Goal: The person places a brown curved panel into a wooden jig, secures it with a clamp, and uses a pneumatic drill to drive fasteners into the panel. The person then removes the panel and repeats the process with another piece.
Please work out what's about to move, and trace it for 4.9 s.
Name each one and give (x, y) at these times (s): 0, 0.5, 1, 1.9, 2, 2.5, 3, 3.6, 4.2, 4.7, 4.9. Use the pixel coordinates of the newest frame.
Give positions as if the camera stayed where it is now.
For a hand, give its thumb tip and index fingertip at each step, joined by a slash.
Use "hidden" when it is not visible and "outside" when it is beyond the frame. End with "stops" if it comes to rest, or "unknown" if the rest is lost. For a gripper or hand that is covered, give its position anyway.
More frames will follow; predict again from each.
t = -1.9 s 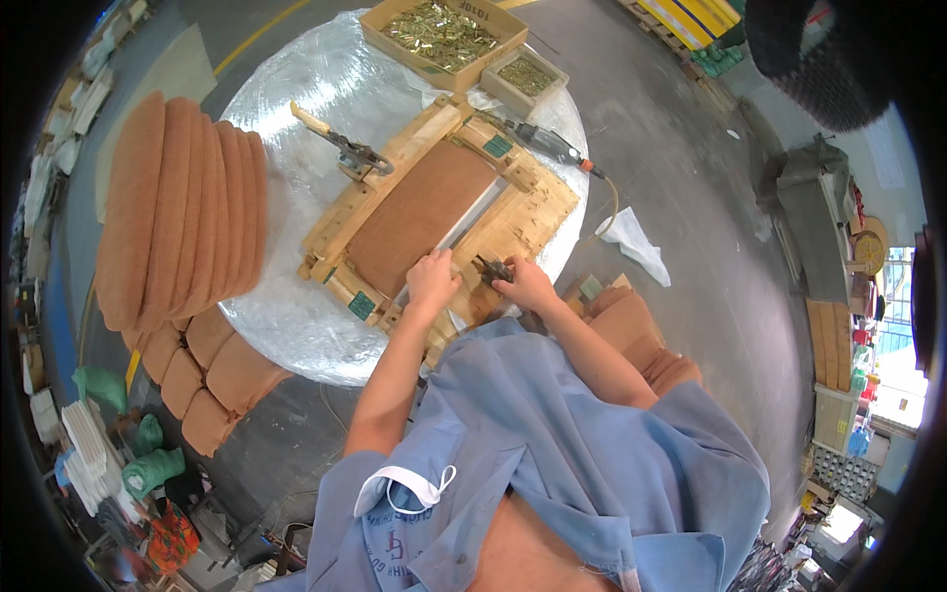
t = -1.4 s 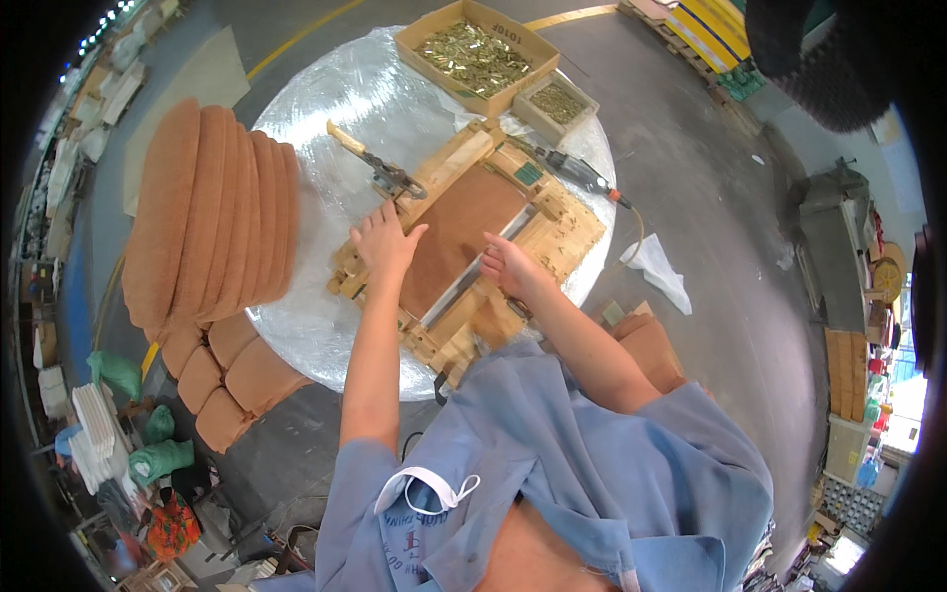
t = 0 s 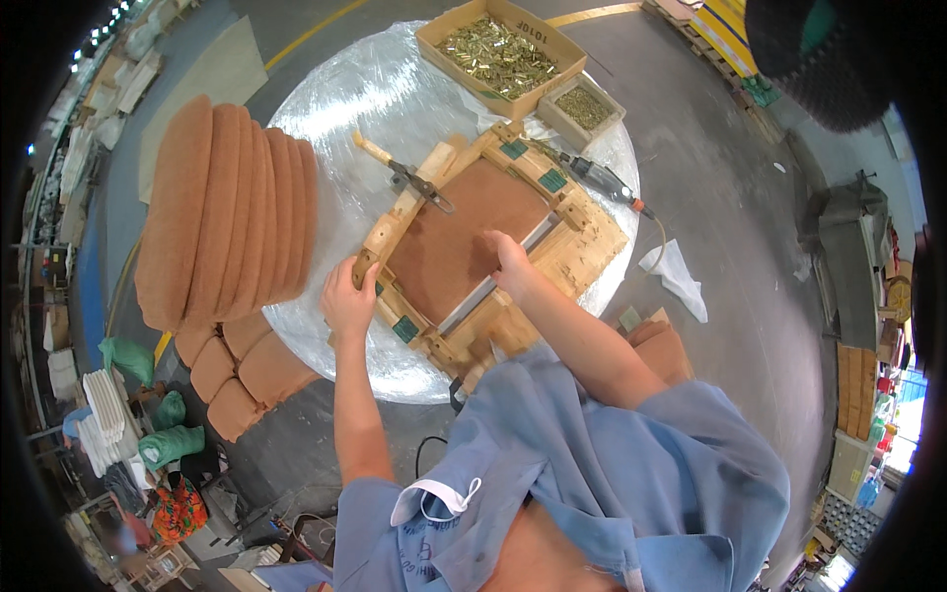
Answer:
long wooden bar: (404, 212) (405, 230) (397, 228) (391, 242) (391, 238) (396, 226) (391, 221) (396, 231) (394, 239) (399, 242) (403, 237)
left hand: (375, 265)/(356, 262) (377, 291)/(359, 283) (357, 277)/(341, 268) (375, 274)/(357, 267) (380, 277)/(358, 272) (376, 279)/(352, 273) (363, 274)/(338, 263) (376, 288)/(353, 276) (385, 271)/(362, 259) (387, 273)/(366, 265) (394, 278)/(370, 270)
right hand: (485, 231)/(487, 235) (488, 238)/(489, 243) (490, 242)/(487, 243) (486, 244)/(500, 251) (484, 245)/(497, 251) (487, 247)/(500, 251) (440, 216)/(443, 224) (440, 208)/(441, 231) (379, 139)/(393, 129) (354, 152)/(364, 151) (347, 149)/(355, 152)

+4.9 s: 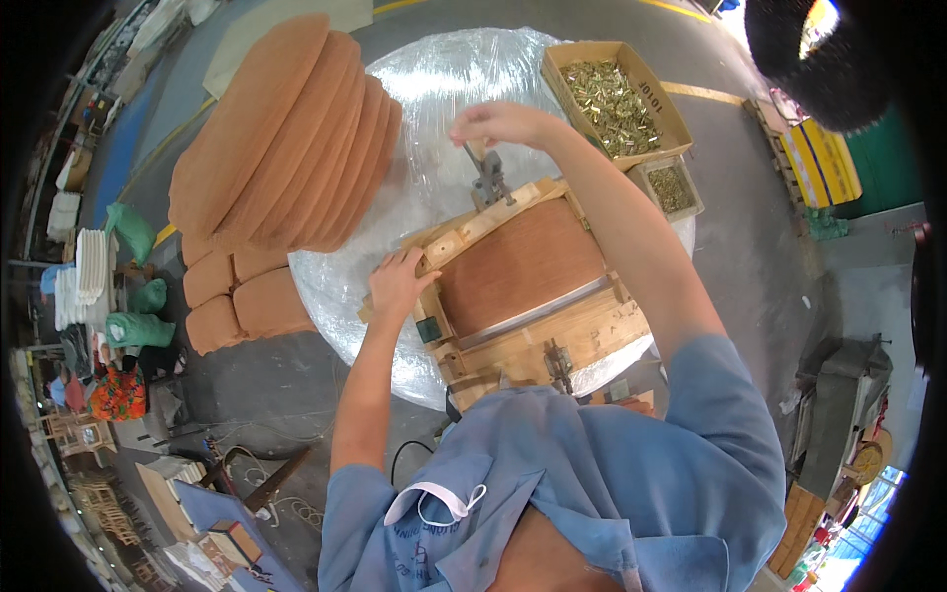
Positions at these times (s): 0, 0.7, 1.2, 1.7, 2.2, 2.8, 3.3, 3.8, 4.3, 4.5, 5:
brown curved panel: (521, 268) (521, 268) (521, 268) (517, 268) (537, 259) (526, 230) (531, 242) (623, 258) (597, 134) (551, 80) (522, 100)
long wooden bar: (460, 238) (393, 338) (390, 338) stops
left hand: (438, 275)/(417, 257) (400, 367)/(389, 365) (390, 350)/(378, 361) (408, 290)/(381, 279) (409, 280)/(393, 283) (441, 300)/(411, 276) (469, 283)/(454, 254) (562, 320)/(552, 292) (542, 253)/(540, 243) (521, 324)/(499, 302) (528, 361)/(516, 320)
right hand: (453, 136)/(456, 140) (471, 131)/(466, 136) (521, 132)/(498, 128) (567, 275)/(572, 283) (563, 252)/(575, 266) (544, 198)/(550, 197) (559, 358)/(544, 347) (606, 383)/(592, 356) (612, 217)/(613, 201) (561, 137)/(562, 132) (541, 151)/(535, 156)

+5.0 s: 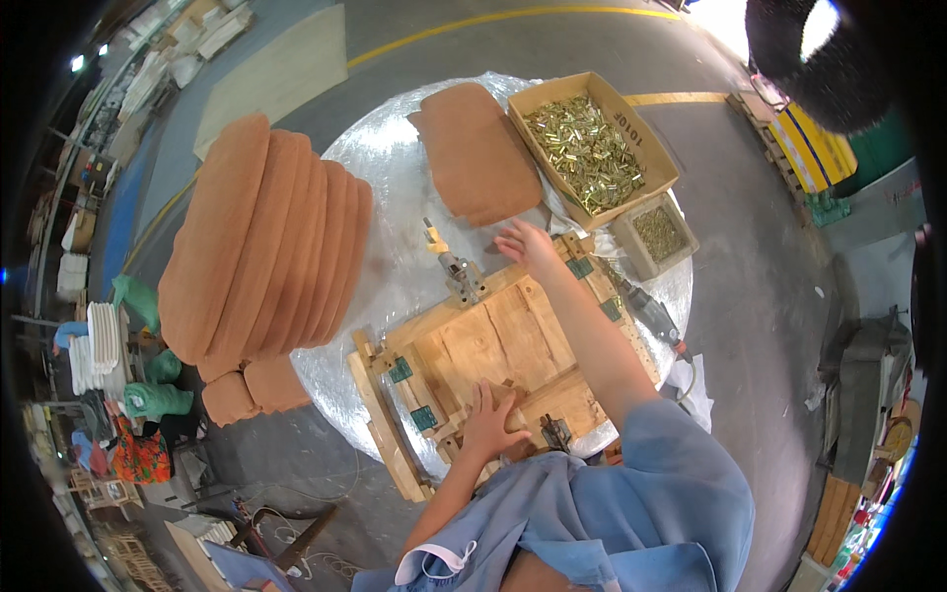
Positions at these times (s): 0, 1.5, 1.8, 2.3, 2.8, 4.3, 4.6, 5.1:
brown curved panel: (213, 237) (205, 225) (198, 230) (260, 242) (517, 490) (558, 333) (520, 336) (510, 338)
left hand: (527, 433)/(511, 394) (158, 297)/(177, 294) (160, 302)/(163, 284) (189, 438)/(189, 386) (360, 563)/(353, 530) (441, 391)/(397, 367) (420, 401)/(384, 377) (413, 400)/(387, 376)
right hand: (514, 216)/(510, 219) (537, 397)/(545, 371) (534, 397)/(541, 370) (612, 365)/(556, 342) (703, 427)/(681, 405) (651, 347)/(637, 334) (613, 337)/(600, 322) (592, 323)/(578, 315)

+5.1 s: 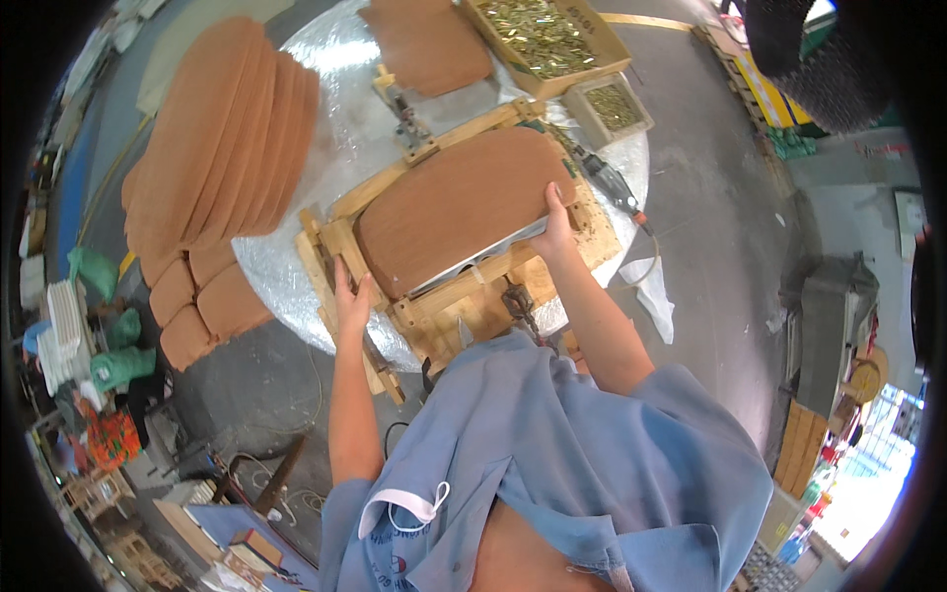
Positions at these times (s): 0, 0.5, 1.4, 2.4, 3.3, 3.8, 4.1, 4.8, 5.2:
left hand: (367, 276)/(338, 256) (363, 274)/(324, 269) (557, 166)/(543, 151) (536, 170)/(512, 145) (520, 171)/(497, 152) (362, 202)/(343, 194) (383, 193)/(372, 199) (373, 186)/(359, 183) (513, 283)/(505, 259)
right hand: (550, 183)/(535, 181) (560, 195)/(550, 201) (535, 178)/(533, 148) (540, 155)/(549, 160) (539, 155)/(545, 155) (477, 141)/(471, 120) (483, 149)/(476, 125) (504, 179)/(498, 154) (549, 337)/(550, 324)

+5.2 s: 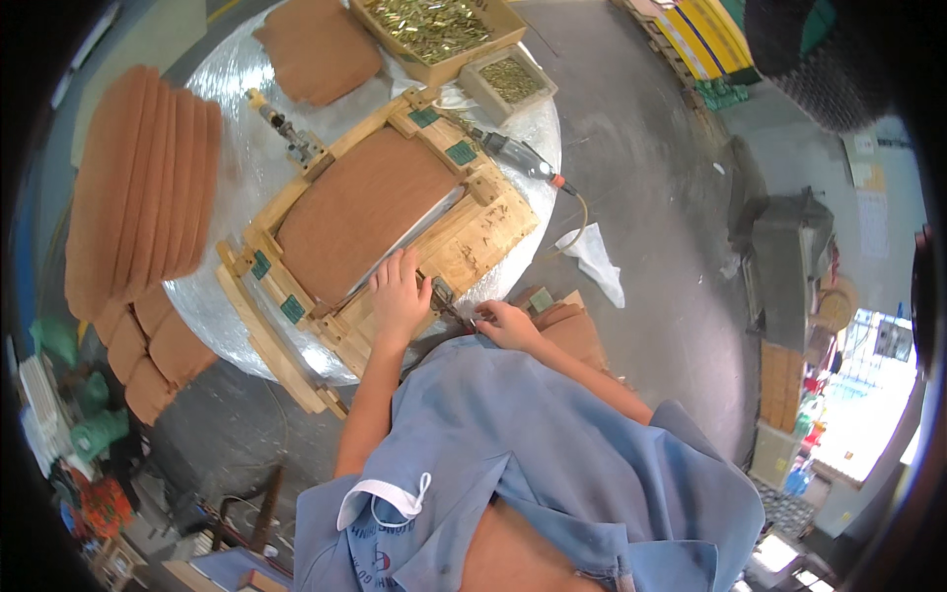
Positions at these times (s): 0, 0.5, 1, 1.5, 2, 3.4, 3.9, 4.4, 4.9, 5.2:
toggle clamp with red handle: (447, 300) (431, 294) (429, 290) (428, 291) (431, 291) stops
left hand: (426, 277)/(413, 254) (414, 264)/(398, 244) (416, 271)/(399, 242) (412, 264)/(400, 239) (408, 261)/(391, 213) (410, 263)/(388, 205) (399, 240)/(385, 204) (407, 260)/(388, 208) (392, 283)/(388, 209) (392, 282)/(386, 209)
right hand: (477, 325)/(478, 311) (455, 331)/(453, 319) (455, 330)/(452, 319) (453, 332)/(448, 320) (455, 336)/(457, 328) (459, 338)/(470, 334) (452, 321)/(459, 301) (447, 314)/(439, 308) (458, 337)/(440, 332) (459, 328)/(446, 319)

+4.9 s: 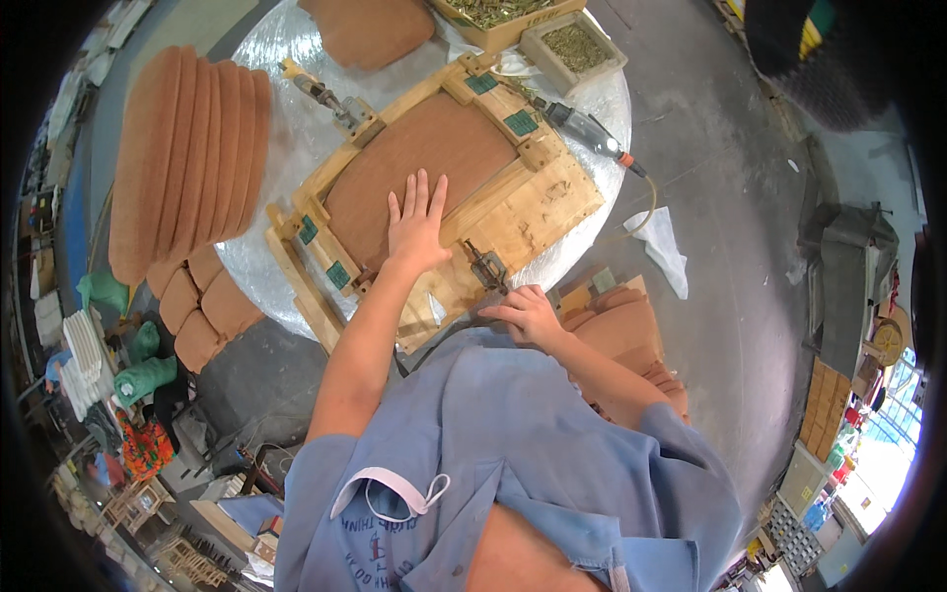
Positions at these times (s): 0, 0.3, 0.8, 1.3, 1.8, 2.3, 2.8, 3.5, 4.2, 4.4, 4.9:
toggle clamp with red handle: (488, 269) (488, 269) (486, 268) (484, 258) (489, 268) (489, 272) (471, 250) (476, 260) stops
right hand: (508, 316)/(489, 310) (510, 307)/(497, 297) (491, 292)/(485, 274) (488, 287)/(479, 287) (485, 291)/(489, 308) (491, 345)/(502, 341) (460, 249)/(467, 251) (467, 88)/(469, 72) (454, 120)/(444, 89) (459, 129)/(452, 98) (417, 84)/(416, 74)

